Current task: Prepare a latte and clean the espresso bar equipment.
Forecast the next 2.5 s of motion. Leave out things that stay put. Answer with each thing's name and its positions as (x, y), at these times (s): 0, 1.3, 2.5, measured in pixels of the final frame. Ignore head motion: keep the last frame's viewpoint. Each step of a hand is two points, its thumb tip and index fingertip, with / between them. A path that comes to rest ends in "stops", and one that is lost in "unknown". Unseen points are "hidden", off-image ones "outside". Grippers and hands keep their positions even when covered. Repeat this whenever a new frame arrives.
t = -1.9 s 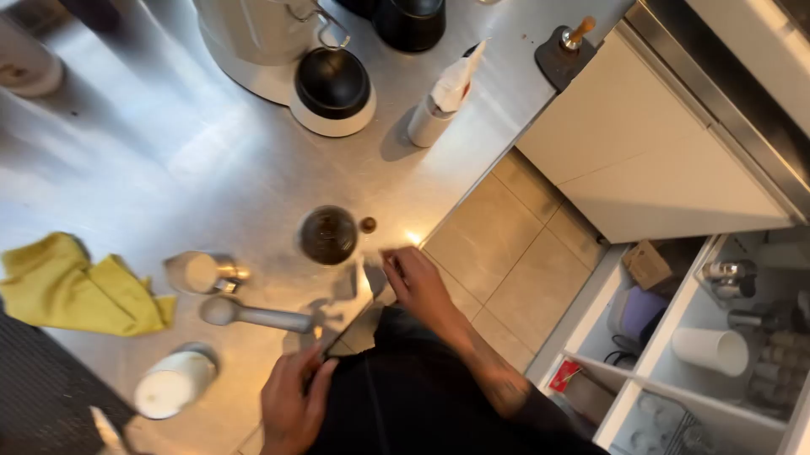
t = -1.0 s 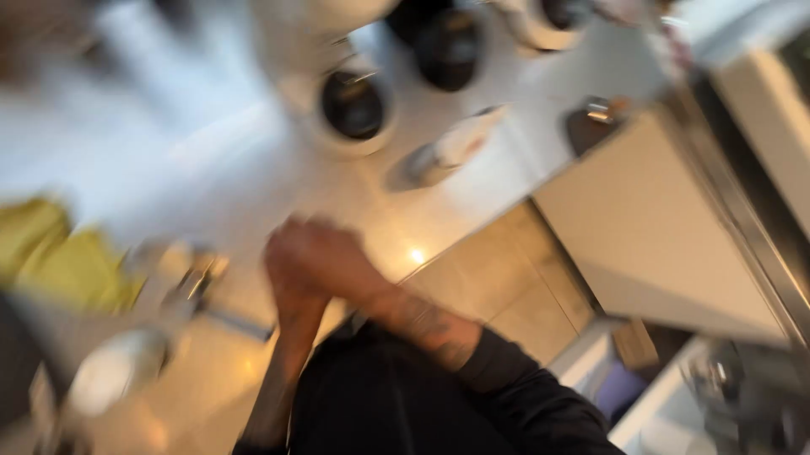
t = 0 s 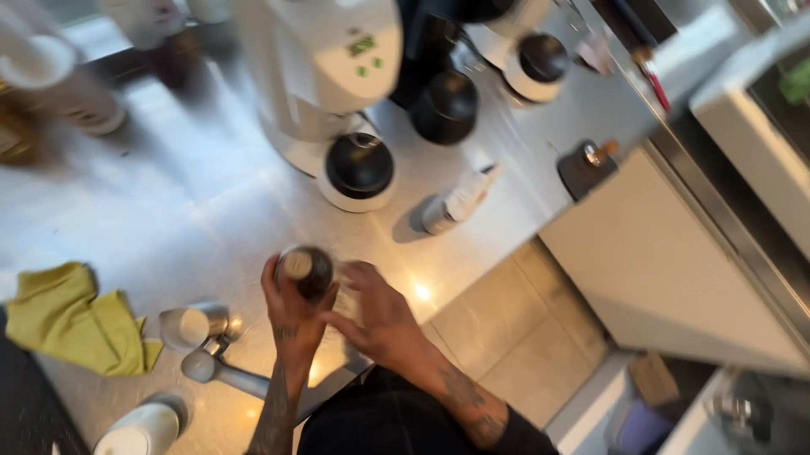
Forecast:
dark glass bottle: (305, 274) outside hidden
left hand: (339, 281)/(293, 254) outside unknown
right hand: (328, 319)/(347, 269) (446, 324)/(449, 315) (444, 309)/(441, 307)

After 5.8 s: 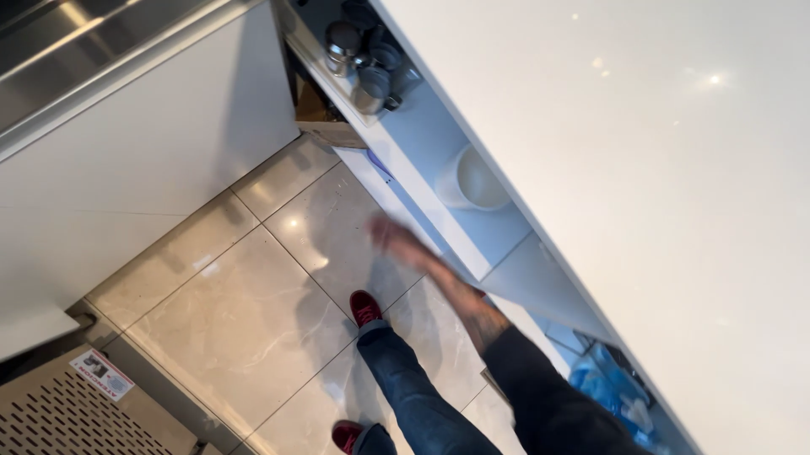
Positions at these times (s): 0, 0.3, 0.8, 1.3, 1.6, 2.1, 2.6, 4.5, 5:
gray measuring scoop: hidden (402, 433) (623, 376) hidden hidden hidden hidden hidden hidden
left hand: (380, 439)/(360, 422) outside/(413, 448) outside outside outside outside outside unknown
right hand: (375, 238)/(369, 227) outside/(414, 417) (660, 405)/(694, 396) (673, 304)/(684, 296) (568, 388)/(560, 366) outside outside outside outside

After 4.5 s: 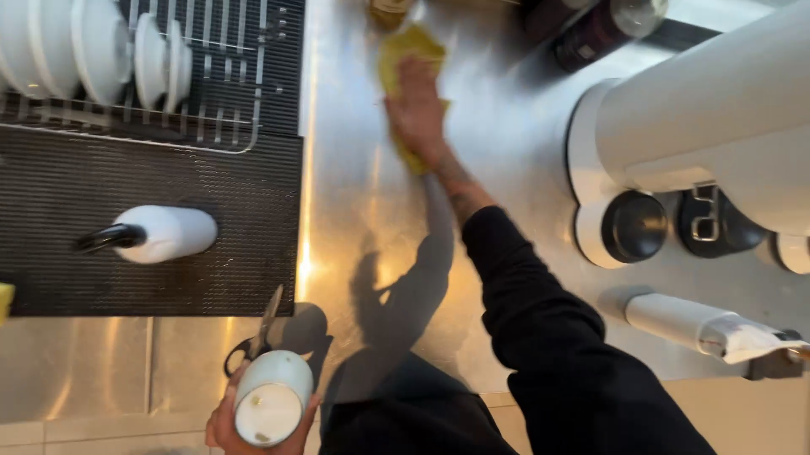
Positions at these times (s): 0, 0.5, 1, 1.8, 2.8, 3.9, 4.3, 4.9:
yellow cleaning cloth: (411, 82) (394, 141) (337, 365) (439, 181) hidden hidden hidden hidden
black-handled scissors: (257, 339) (257, 339) (257, 339) (352, 318) outside hidden hidden hidden
right hand: (388, 106)/(402, 70) (364, 153)/(379, 123) (338, 390)/(336, 346) (353, 352)/(322, 342) outside outside outside outside

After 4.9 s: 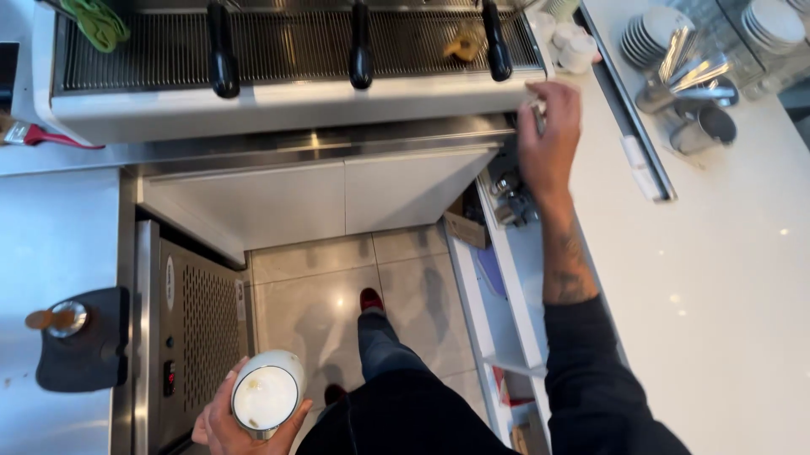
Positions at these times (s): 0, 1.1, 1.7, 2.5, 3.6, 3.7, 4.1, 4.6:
glass of frothed milk: (268, 393) (301, 191) (300, 194) (305, 193) (307, 199) (307, 198) (308, 199) (311, 205)
glass espresso pitcher with wooden handle: (466, 44) (466, 44) (466, 44) (466, 44) (462, 29) (463, 27) (463, 25) (421, 57)
left hand: (306, 407)/(236, 376) (328, 212)/(278, 169) (325, 217)/(276, 169) (329, 219)/(280, 169) (333, 220)/(281, 174) (334, 218)/(280, 174) (334, 220)/(279, 176) (335, 227)/(286, 177)
right hand: (525, 110)/(530, 89) outside outside (446, 64)/(438, 80) (459, 40)/(445, 46) (459, 38)/(445, 44) (458, 39)/(445, 46) (436, 73)/(420, 85)

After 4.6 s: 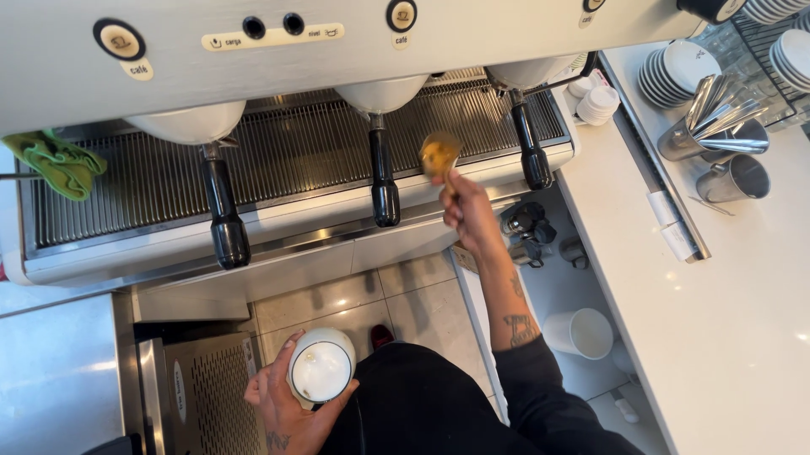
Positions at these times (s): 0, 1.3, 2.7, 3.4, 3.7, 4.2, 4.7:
glass of frothed milk: (321, 367) (211, 411) (176, 355) (177, 350) (174, 348) stops
glass espresso pitcher with wooden handle: (439, 155) outside hidden hidden hidden hidden hidden
left hand: (352, 386)/(288, 339) (259, 454)/(159, 379) (237, 411)/(119, 322) (238, 411)/(122, 318) (236, 411)/(122, 316) (236, 405)/(122, 311) (237, 404)/(120, 310)
right hand: (458, 170)/(438, 181) (267, 335)/(262, 347) (168, 349)/(186, 335) (167, 321)/(191, 305) (179, 307)/(203, 293) (168, 339)/(191, 314) (175, 325)/(197, 300)

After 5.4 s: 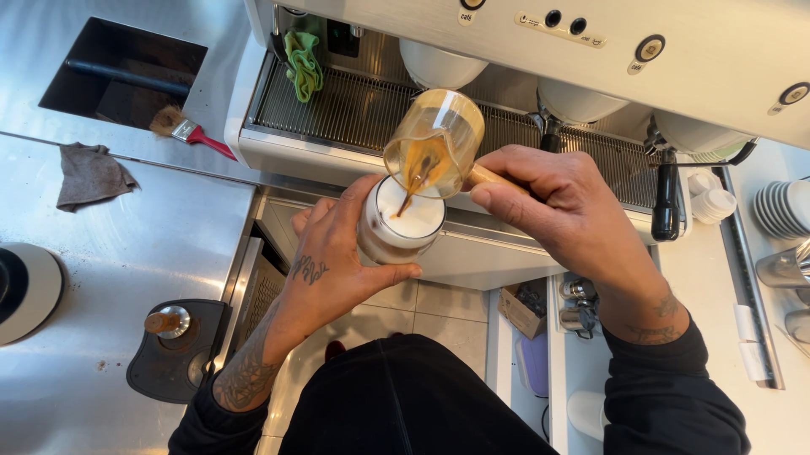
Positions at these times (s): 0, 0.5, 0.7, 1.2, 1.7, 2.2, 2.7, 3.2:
glass of frothed milk: (402, 217) (406, 216) (406, 215) (406, 216) (404, 212) (395, 214) (376, 204) (434, 257)
glass espresso pitcher with wooden handle: (434, 143) (448, 133) (448, 135) (439, 147) (458, 137) (499, 129) (481, 134) (502, 144)
left hand: (418, 280)/(383, 177) (420, 282)/(387, 177) (420, 281)/(385, 176) (422, 280)/(384, 173) (421, 276)/(384, 171) (414, 278)/(371, 172) (392, 279)/(355, 158) (431, 336)/(429, 201)
right hand: (478, 193)/(470, 185) (486, 185)/(480, 177) (486, 190)/(481, 178) (476, 202)/(470, 183) (500, 172)/(474, 178) (512, 157)/(478, 175) (489, 142)/(466, 157) (464, 240)/(456, 232)

